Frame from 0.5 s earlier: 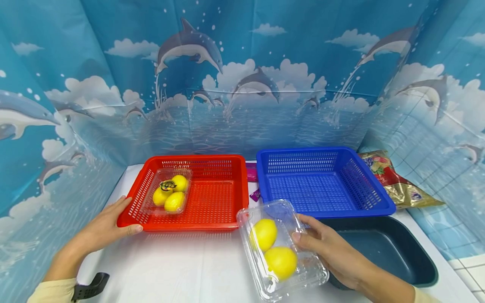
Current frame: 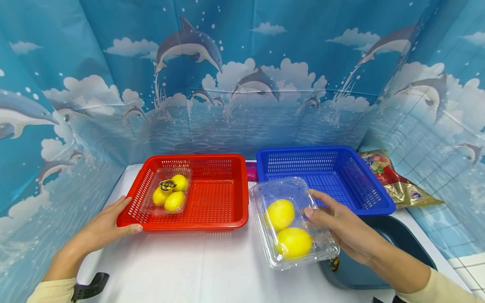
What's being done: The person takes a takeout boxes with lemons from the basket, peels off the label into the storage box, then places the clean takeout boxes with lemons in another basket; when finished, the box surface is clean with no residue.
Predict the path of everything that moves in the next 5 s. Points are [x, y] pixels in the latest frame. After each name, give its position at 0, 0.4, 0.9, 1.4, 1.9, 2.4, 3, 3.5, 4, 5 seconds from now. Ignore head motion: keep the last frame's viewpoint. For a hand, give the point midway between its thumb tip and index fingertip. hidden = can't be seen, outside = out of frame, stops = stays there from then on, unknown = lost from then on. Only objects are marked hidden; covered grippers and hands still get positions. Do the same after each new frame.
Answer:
clear plastic box with two lemons: [293, 222] [299, 198] [310, 171] [325, 157] [336, 154] [333, 155] [329, 168] [328, 173] [330, 177] hidden
right hand: [316, 199] [322, 179] [333, 155] [349, 144] [357, 140] [353, 141] [348, 155] [349, 163] [350, 167] unknown

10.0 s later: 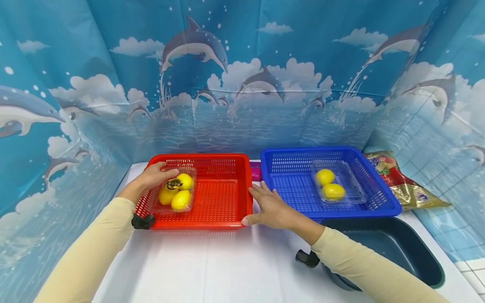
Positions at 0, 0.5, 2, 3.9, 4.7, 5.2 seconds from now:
clear plastic box with three lemons: [174, 189] [176, 189] [181, 189] [183, 188] [185, 186] [184, 182]
round black and gold label: [174, 183] [175, 184] [181, 184] [185, 183] [187, 180] [185, 176]

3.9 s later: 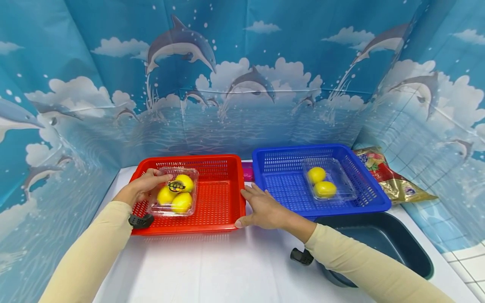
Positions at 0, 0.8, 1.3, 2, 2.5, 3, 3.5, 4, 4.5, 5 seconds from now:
clear plastic box with three lemons: [174, 191] [175, 189] [175, 185] [171, 176] [169, 172] [171, 176] [179, 181] [185, 191] [192, 206] [198, 219]
round black and gold label: [176, 186] [178, 183] [176, 179] [172, 167] [170, 163] [172, 166] [180, 172] [186, 182] [193, 197] [198, 210]
left hand: [174, 175] [173, 168] [172, 164] [166, 153] [162, 148] [165, 150] [173, 153] [178, 162] [185, 175] [191, 185]

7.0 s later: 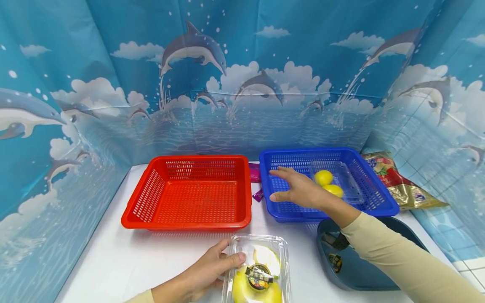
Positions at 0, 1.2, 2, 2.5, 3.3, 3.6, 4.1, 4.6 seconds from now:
round black and gold label: [259, 276] [260, 261] stops
left hand: [250, 245] [249, 238] [241, 241] [242, 262] [247, 265] unknown

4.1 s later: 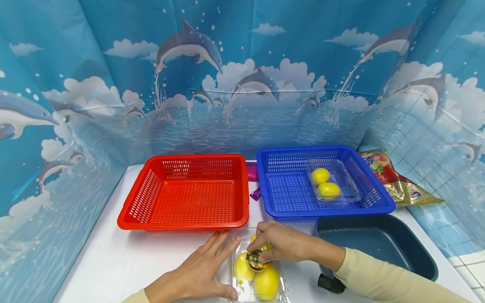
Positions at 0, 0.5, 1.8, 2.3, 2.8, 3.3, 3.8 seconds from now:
right hand: [259, 258] [256, 259] [258, 257] [258, 255] [260, 253] [261, 252] [260, 246]

